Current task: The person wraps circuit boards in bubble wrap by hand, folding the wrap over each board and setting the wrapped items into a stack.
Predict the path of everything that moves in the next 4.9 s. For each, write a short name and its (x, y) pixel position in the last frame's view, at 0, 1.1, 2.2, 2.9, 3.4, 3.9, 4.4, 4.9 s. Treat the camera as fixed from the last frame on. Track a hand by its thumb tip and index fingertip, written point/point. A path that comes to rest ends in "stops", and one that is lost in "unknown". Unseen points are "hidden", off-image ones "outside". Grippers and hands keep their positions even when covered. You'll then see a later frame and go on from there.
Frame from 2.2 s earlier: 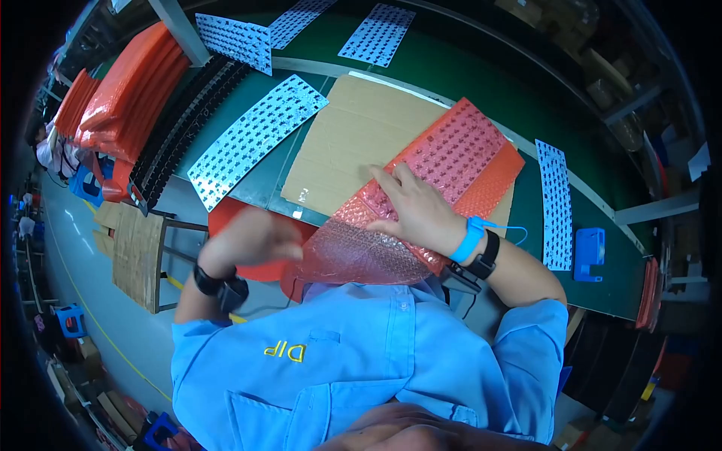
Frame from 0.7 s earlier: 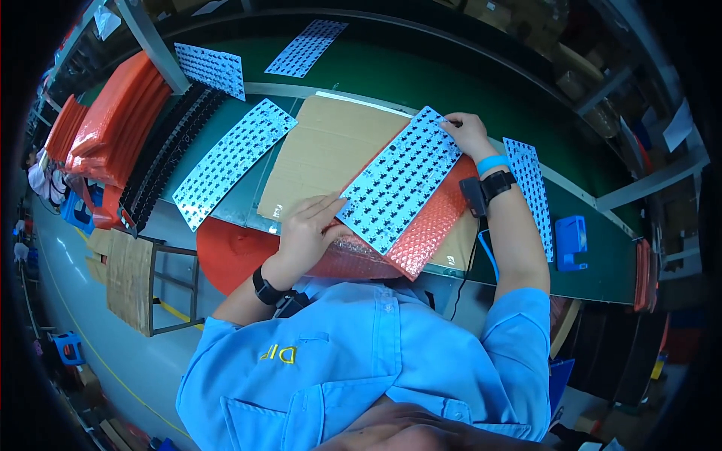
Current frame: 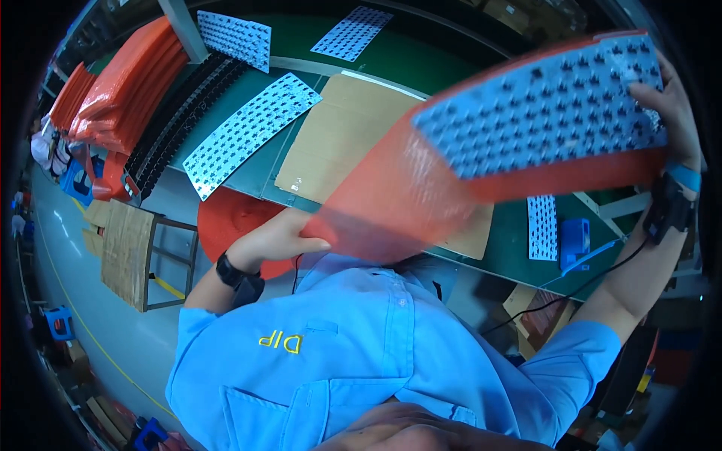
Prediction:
bundle of boards in red bubble wrap: (547, 141) (442, 159) (455, 153) (449, 184) (444, 190) (447, 192) (444, 191) (467, 180)
white keyboard circuit board: (541, 107) (438, 134) (464, 137) hidden hidden hidden hidden hidden
white keyboard circuit board: (352, 33) (352, 33) (425, 49) (518, 93) (444, 155) (439, 153) (436, 152) (459, 146)
long red bubble wrap strip: (378, 209) (345, 224) (392, 225) stops
left hand: (327, 250)/(329, 236) (276, 239)/(279, 227) (398, 79)/(378, 44) (408, 160)/(408, 82) (368, 172)/(366, 150) (366, 178)/(366, 159) (369, 176)/(366, 160) (368, 176)/(362, 164)
right hand: (618, 94)/(607, 45) (381, 190)/(389, 155) (367, 187)/(371, 150) (486, 103)/(481, 93) (471, 156)/(447, 128) (472, 120)/(488, 105) (455, 111)/(469, 102) (488, 97)/(490, 93)

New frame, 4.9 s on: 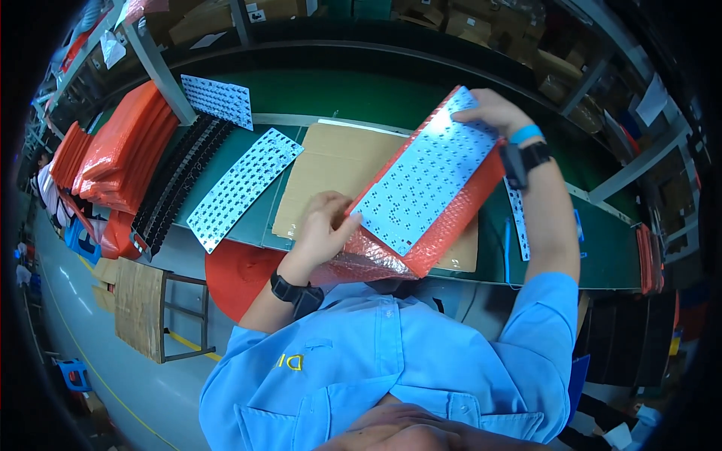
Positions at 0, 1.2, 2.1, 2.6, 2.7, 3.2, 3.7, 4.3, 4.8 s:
bundle of boards in red bubble wrap: (446, 201) (417, 243) (433, 186) (431, 186) (432, 183) (429, 187) (411, 193) (447, 222) (447, 213)
white keyboard circuit board: (426, 171) hidden (421, 172) (425, 171) (427, 173) (427, 176) (405, 185) hidden hidden
white keyboard circuit board: (518, 214) (518, 214) (518, 214) (518, 214) (518, 214) (517, 198) (496, 138) (416, 177) (420, 171)
long red bubble wrap strip: (355, 262) (355, 262) (357, 268) (353, 269) (375, 260) stops
left hand: (354, 214)/(348, 203) (313, 266)/(307, 253) (318, 293)/(323, 293) (285, 297)/(288, 291) (293, 271)/(296, 263) (373, 227)/(371, 197) (377, 228)/(369, 193) (380, 227)/(374, 194) (375, 221)/(363, 193)
right hand: (452, 118)/(455, 113) (487, 244)/(499, 222) (391, 220)/(396, 201) (388, 227)/(395, 201) (405, 217)/(408, 194) (516, 199)/(536, 196) (531, 140)/(526, 145) (452, 154)/(468, 153) (443, 129)/(450, 127)

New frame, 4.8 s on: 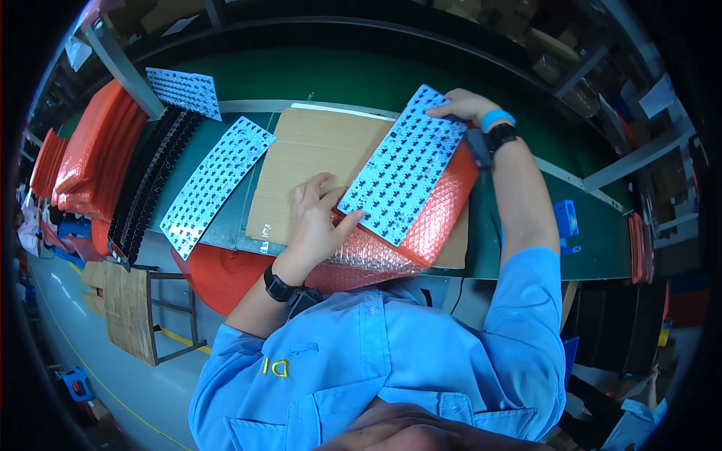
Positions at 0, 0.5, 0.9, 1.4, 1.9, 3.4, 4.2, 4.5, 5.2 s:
bundle of boards in red bubble wrap: (434, 203) (424, 203) (396, 244) (399, 248) (409, 252) (547, 140) (463, 160) (451, 160) (438, 148)
white keyboard circuit board: (404, 165) (424, 234) (406, 259) (411, 268) (422, 270) (535, 101) (459, 147) (445, 147) (431, 141)
long red bubble wrap strip: (355, 265) (355, 265) (355, 265) (355, 265) (355, 265) (357, 215) (319, 271) (318, 268) (359, 262)
left hand: (356, 214)/(341, 184) (307, 241)/(294, 213) (289, 256)/(285, 239) (291, 261)/(279, 245) (289, 261)/(278, 245) (312, 212)/(310, 188) (228, 318)/(237, 312) (243, 325)/(251, 322) (332, 225)/(349, 201)
right hand: (430, 110)/(437, 107) (519, 224)/(545, 180) (445, 255)/(473, 226) (442, 263)/(494, 213) (462, 287)/(523, 230) (587, 86)/(588, 68) (399, 166)/(416, 143) (382, 179)/(399, 159) (449, 185)/(462, 169)

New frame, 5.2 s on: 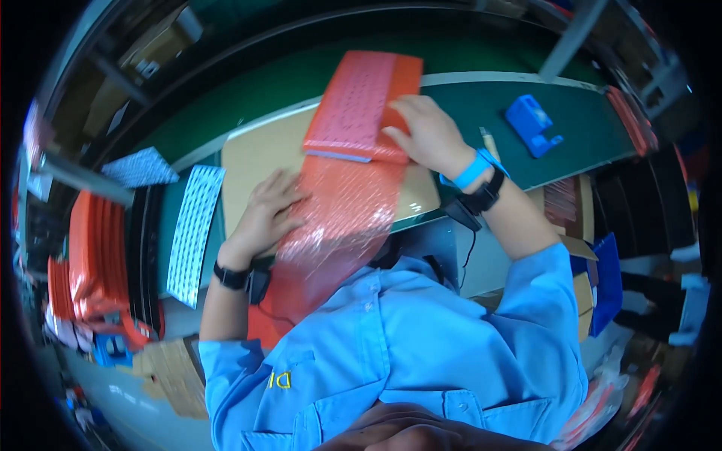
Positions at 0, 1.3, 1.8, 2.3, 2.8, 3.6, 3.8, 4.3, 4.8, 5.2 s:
bundle of boards in red bubble wrap: (367, 107) (366, 106) (366, 106) (366, 106) (366, 113) (356, 144) (362, 154) (366, 152) stops
long red bubble wrap strip: (327, 242) (307, 258) (325, 247) (326, 242) (313, 275) (316, 268) (335, 247) hidden hidden hidden
small cream utility knife: (489, 142) (297, 208) (403, 222) (491, 143) stops
left hand: (301, 220)/(305, 192) (305, 232)/(313, 178) (304, 230)/(307, 178) (305, 227)/(292, 220) (295, 271)/(298, 265) (333, 264)/(329, 258) (353, 240)/(349, 228) (351, 222)/(351, 208) stops
right hand: (390, 135)/(396, 114) (304, 210)/(304, 198) (419, 223)/(413, 219) (396, 168)/(390, 136) (303, 195)/(282, 176) (346, 229)/(351, 221) (350, 190)/(363, 180) (544, 107)/(547, 113) (569, 133)/(564, 147) (569, 157)/(563, 158)

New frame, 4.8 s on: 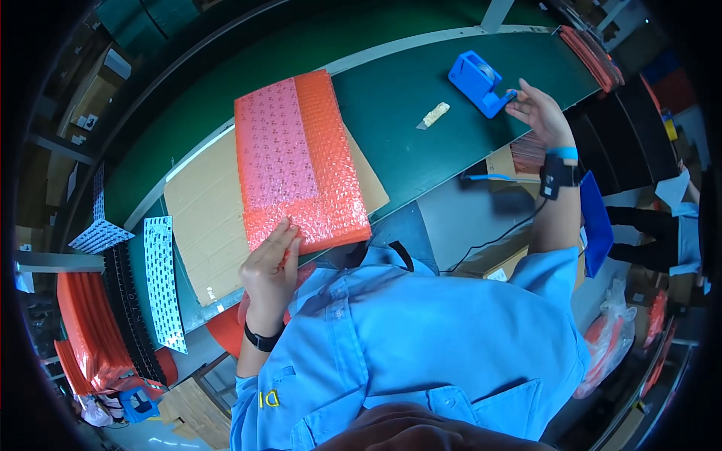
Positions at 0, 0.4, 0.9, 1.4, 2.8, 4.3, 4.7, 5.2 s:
bundle of boards in red bubble wrap: (299, 161) (299, 161) (299, 162) (296, 167) (292, 155) (269, 240) (269, 241) (210, 270)
long red bubble wrap strip: hidden hidden hidden hidden (238, 346) (251, 315) (251, 315) (250, 374)
left hand: (295, 239)/(293, 229) (294, 239)/(292, 229) (294, 240)/(292, 229) (290, 241)/(291, 228) (302, 247)/(269, 226) (229, 287)/(211, 281) (231, 286)/(212, 282) (206, 354)/(193, 294)
right hand: (522, 83)/(519, 99) (527, 108)/(520, 110) (523, 107)/(522, 108) (432, 150)/(459, 161) (259, 84)/(262, 72) (363, 191)/(357, 166) (364, 188)/(359, 166) (263, 113)/(254, 96)

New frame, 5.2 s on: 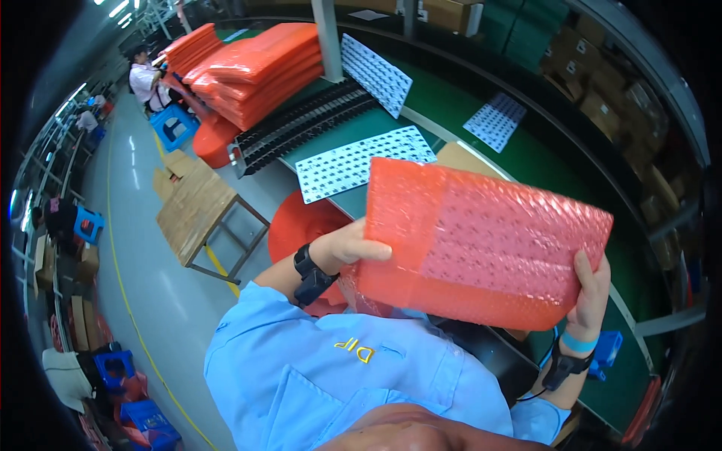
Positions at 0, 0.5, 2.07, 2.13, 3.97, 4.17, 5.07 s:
bundle of boards in red bubble wrap: (479, 246) (228, 61) (284, 66) stops
white keyboard circuit board: (495, 122) (495, 122) (516, 257) (517, 268) (523, 251) stops
long red bubble wrap strip: (361, 295) (248, 194) (396, 208) (429, 223) (425, 213) (411, 177) (471, 188)
left hand: (379, 251)/(411, 216) (195, 82)/(202, 77) (377, 100)/(427, 89) (435, 113)/(480, 116) (295, 198)/(286, 195) (175, 183)/(167, 195) (492, 119)/(496, 122)
right hand: (589, 254)/(583, 231) (535, 246)/(521, 252) (544, 315)/(572, 258) (534, 326)/(561, 273) unknown

